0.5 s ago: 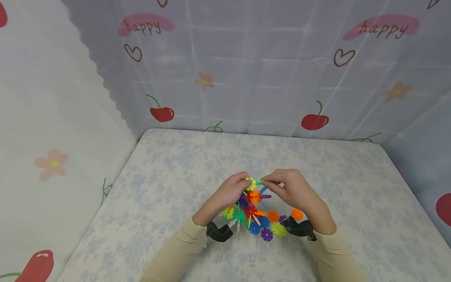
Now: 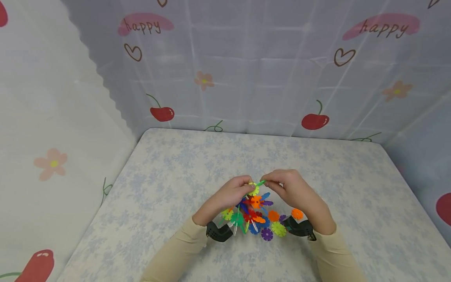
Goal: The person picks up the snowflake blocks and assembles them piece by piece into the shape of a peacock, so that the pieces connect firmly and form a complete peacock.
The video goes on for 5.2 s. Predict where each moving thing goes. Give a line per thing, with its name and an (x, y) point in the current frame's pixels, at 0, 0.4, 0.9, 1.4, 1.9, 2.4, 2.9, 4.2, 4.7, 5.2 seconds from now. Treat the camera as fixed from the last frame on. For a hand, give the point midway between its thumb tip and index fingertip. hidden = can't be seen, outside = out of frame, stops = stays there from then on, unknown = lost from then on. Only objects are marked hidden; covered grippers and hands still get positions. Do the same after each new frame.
multicolored snowflake block fan assembly: (248, 208) (247, 207) (246, 209) (246, 208) (246, 196) (233, 168) (227, 163) (234, 169) (252, 204) (250, 206)
green snowflake block: (261, 183) (260, 183) (259, 185) (259, 184) (251, 170) (214, 154) (205, 154) (215, 154) (258, 175) (259, 176)
blue snowflake block: (265, 223) (265, 223) (265, 223) (265, 223) (265, 223) (265, 223) (262, 220) (272, 171) (271, 175) (263, 183)
left hand: (253, 189) (251, 188) (251, 190) (251, 188) (247, 176) (221, 162) (215, 159) (223, 162) (250, 185) (252, 187)
right hand: (265, 184) (264, 183) (263, 184) (263, 185) (267, 170) (265, 215) (259, 217) (276, 173) (274, 177) (267, 187)

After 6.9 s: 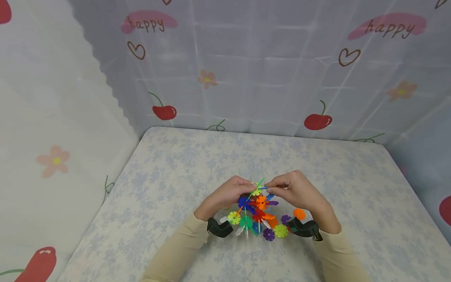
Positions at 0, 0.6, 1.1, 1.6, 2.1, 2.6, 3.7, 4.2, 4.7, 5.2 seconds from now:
multicolored snowflake block fan assembly: (252, 210) (237, 168) (229, 161) (227, 159) (228, 161) (227, 161) (229, 161) (228, 160) (224, 158) (232, 160)
green snowflake block: (260, 183) (217, 151) (206, 153) (201, 162) (199, 169) (198, 170) (200, 170) (200, 168) (196, 164) (202, 159)
blue snowflake block: (263, 188) (222, 148) (212, 147) (206, 156) (202, 162) (201, 163) (202, 162) (203, 161) (200, 156) (208, 153)
white snowflake block: hidden (240, 194) (239, 188) (249, 181) (252, 177) (254, 178) (254, 177) (253, 177) (255, 174) (266, 171)
left hand: (254, 192) (223, 156) (223, 157) (239, 163) (245, 165) (244, 165) (246, 165) (246, 166) (239, 163) (248, 168)
right hand: (269, 189) (264, 170) (250, 182) (258, 179) (253, 179) (257, 181) (259, 180) (257, 180) (259, 176) (269, 175)

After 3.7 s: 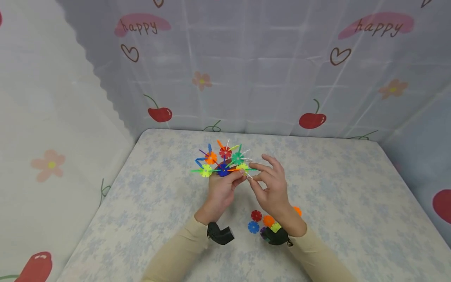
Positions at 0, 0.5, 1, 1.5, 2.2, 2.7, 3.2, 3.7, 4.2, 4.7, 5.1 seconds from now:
multicolored snowflake block fan assembly: (224, 161) (224, 161) (219, 158) (227, 160) (230, 162) (235, 164) (234, 161) (235, 161) (237, 163) (235, 162) (240, 159)
green snowflake block: (196, 171) (196, 169) (192, 165) (198, 159) (202, 157) (207, 157) (205, 154) (205, 156) (206, 162) (204, 171) (210, 165)
blue snowflake block: (198, 163) (199, 162) (195, 157) (203, 154) (209, 151) (214, 153) (212, 150) (212, 151) (212, 156) (208, 164) (213, 157)
white snowflake block: (249, 176) (248, 176) (250, 174) (261, 170) (257, 175) (259, 175) (257, 173) (259, 172) (262, 174) (262, 167) hidden
left hand: (241, 165) (241, 165) (235, 162) (244, 168) (246, 168) (251, 172) (249, 170) (245, 171) (248, 173) (250, 169) (242, 160)
right hand: (254, 179) (253, 179) (254, 175) (264, 174) (262, 179) (262, 177) (261, 174) (262, 171) (265, 175) (264, 169) (265, 167)

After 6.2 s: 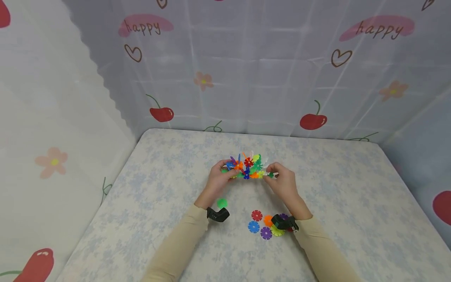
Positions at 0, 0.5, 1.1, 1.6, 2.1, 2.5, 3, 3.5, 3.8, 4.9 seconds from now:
green snowflake block: (224, 170) (224, 175) (224, 180) stops
green snowflake block: (223, 203) (223, 203) (223, 203) (223, 204) (238, 185) (251, 174) (247, 174) (250, 178) (251, 178) (273, 165)
red snowflake block: (256, 215) (256, 215) (256, 215) (255, 215) (253, 185) (259, 174) (257, 177) (257, 183) (257, 184) (276, 176)
left hand: (239, 167) (238, 172) (210, 157) (220, 202) (239, 185) (251, 172) (248, 173) (250, 180) (251, 181) (257, 221)
right hand: (267, 174) (265, 180) (260, 177) (257, 214) (256, 191) (260, 176) (259, 176) (255, 181) (255, 182) (276, 169)

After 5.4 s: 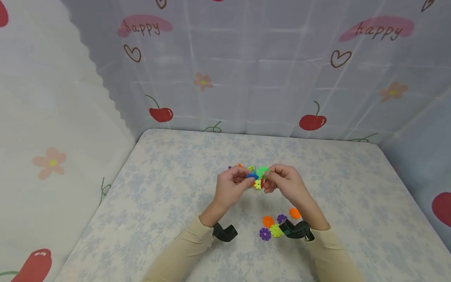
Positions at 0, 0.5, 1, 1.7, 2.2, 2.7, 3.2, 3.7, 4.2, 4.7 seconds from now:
green snowflake block: (262, 172) (260, 176) (257, 177) (238, 164) (253, 176) (255, 178) (253, 177) (254, 180) stops
red snowflake block: (264, 181) (263, 187) (257, 187) (244, 173) (252, 188) (248, 185) stops
blue snowflake block: (252, 176) (252, 176) (250, 177) (231, 166) (243, 175) (245, 173) (244, 170) (244, 172) stops
orange snowflake block: (268, 222) (268, 222) (268, 222) (269, 221) (268, 174) (266, 174) (261, 176) stops
left hand: (255, 177) (257, 180) (252, 178) (234, 169) (247, 178) stops
right hand: (267, 177) (267, 183) (264, 188) (269, 219) (272, 175) (268, 177) (264, 177) (260, 183) (260, 185) (261, 187)

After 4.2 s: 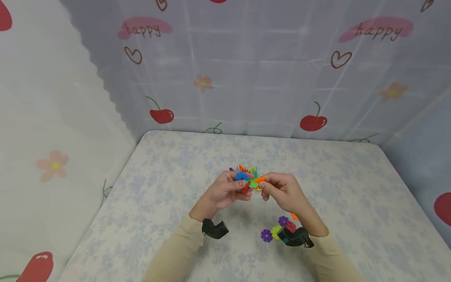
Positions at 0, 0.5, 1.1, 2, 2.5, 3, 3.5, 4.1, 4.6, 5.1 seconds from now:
multicolored snowflake block fan assembly: (246, 172) (246, 172) (246, 172) (246, 172) (246, 172) (246, 172) (246, 172) (250, 181) (254, 183) (257, 186)
green snowflake block: (253, 184) (254, 184) (244, 172) (235, 172) (248, 185) (250, 188) (233, 172) (236, 181) (242, 185) hidden
red snowflake block: (246, 190) (247, 188) (244, 184) (232, 179) (246, 193) (248, 196) (233, 179) (237, 186) (240, 193) (239, 200)
orange snowflake block: (260, 180) (261, 181) (253, 168) (236, 162) (252, 175) (255, 179) (233, 163) (237, 173) (242, 177) (247, 188)
orange snowflake block: (295, 216) (295, 216) (295, 216) (295, 208) (264, 174) (261, 179) (242, 166) (244, 173) (249, 179) (253, 191)
left hand: (250, 180) (251, 180) (249, 174) (236, 163) (251, 176) (252, 181) (237, 167) (240, 173) (244, 179) (249, 186)
right hand: (260, 187) (262, 188) (272, 185) (293, 209) (264, 178) (261, 183) (263, 167) (248, 164) (258, 172) (257, 178)

